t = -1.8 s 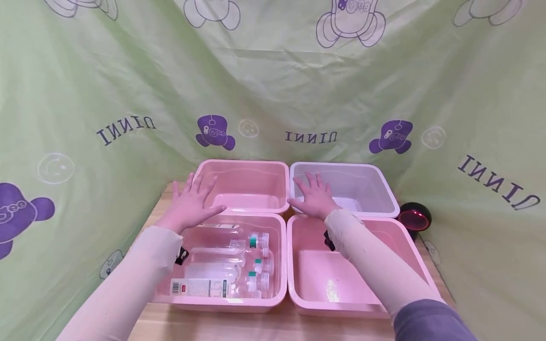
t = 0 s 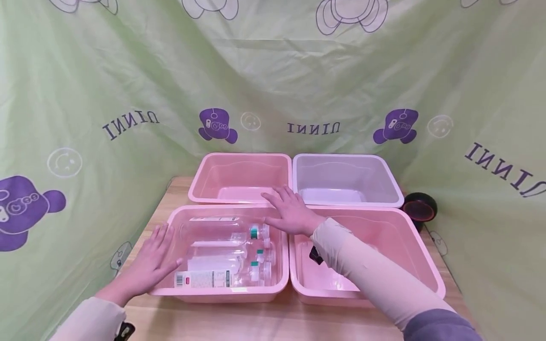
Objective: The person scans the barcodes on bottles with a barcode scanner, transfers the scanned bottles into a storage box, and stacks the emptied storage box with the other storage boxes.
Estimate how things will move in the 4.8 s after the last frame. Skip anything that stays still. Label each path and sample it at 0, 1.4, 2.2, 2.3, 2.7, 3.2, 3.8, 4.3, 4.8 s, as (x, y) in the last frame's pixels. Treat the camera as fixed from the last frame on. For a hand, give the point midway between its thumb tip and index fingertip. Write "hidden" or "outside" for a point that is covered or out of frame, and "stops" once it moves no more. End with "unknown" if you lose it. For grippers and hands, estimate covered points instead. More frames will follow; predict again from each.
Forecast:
clear bottle with green neck band: (225, 229) (219, 225) (234, 206) (236, 205) (233, 207) (239, 209) (258, 199) (289, 199) (324, 186)
left hand: (173, 244) (184, 237) (185, 237) unknown
right hand: (262, 208) (255, 236) (257, 187) (257, 185) (252, 195) (255, 198) (287, 188) (322, 188) (358, 180)

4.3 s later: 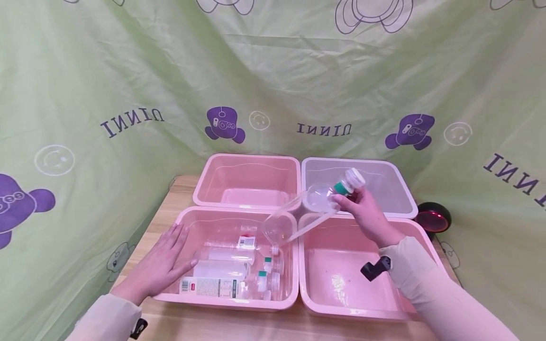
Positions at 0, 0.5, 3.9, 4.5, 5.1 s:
clear bottle with green neck band: (307, 209) (348, 195) (480, 209) (466, 222) (473, 215)
right hand: (335, 194) (373, 187) (511, 208) (485, 219) (497, 210)

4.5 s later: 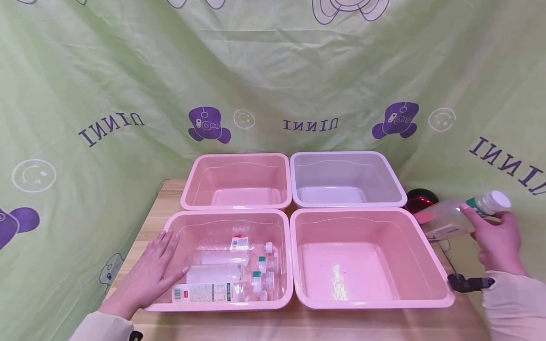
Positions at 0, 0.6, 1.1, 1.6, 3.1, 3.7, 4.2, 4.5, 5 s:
clear bottle with green neck band: (454, 216) (460, 209) hidden hidden (332, 192) stops
right hand: (476, 210) (487, 200) unknown

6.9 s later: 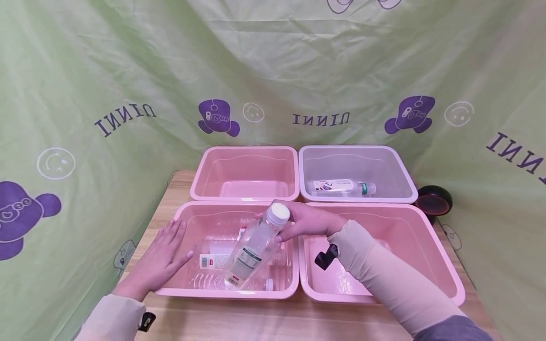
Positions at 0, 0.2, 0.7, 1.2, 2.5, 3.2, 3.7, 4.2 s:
clear bottle with green neck band: (254, 250) (250, 251) (264, 241) (278, 244) (363, 190) (424, 196) (455, 195) (489, 193)
right hand: (267, 230) (262, 234) (268, 216) (294, 214) (397, 174) (464, 188) unknown

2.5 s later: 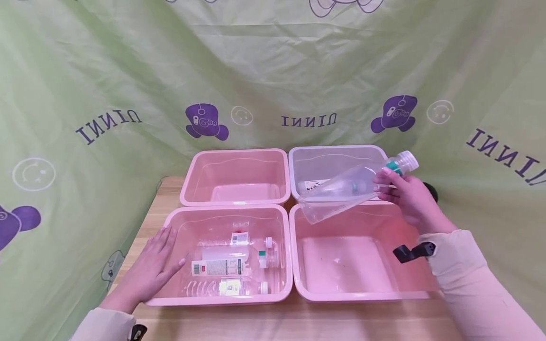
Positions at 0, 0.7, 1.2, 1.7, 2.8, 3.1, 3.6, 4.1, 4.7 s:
clear bottle with green neck band: (352, 189) (410, 192) (440, 190) (471, 187) (445, 200) (454, 186) (408, 179) (365, 182) (354, 187)
right hand: (384, 172) (447, 183) unknown

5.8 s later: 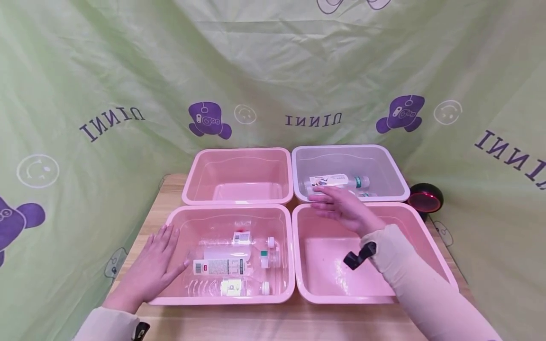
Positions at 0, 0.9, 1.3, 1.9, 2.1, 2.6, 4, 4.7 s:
clear bottle with green neck band: (234, 263) (234, 263) (234, 263) (224, 262) (222, 256) (218, 244) (243, 218) (292, 191)
right hand: (316, 190) (232, 245) (236, 253) (238, 261) (234, 253) (227, 230) (258, 189) (317, 168)

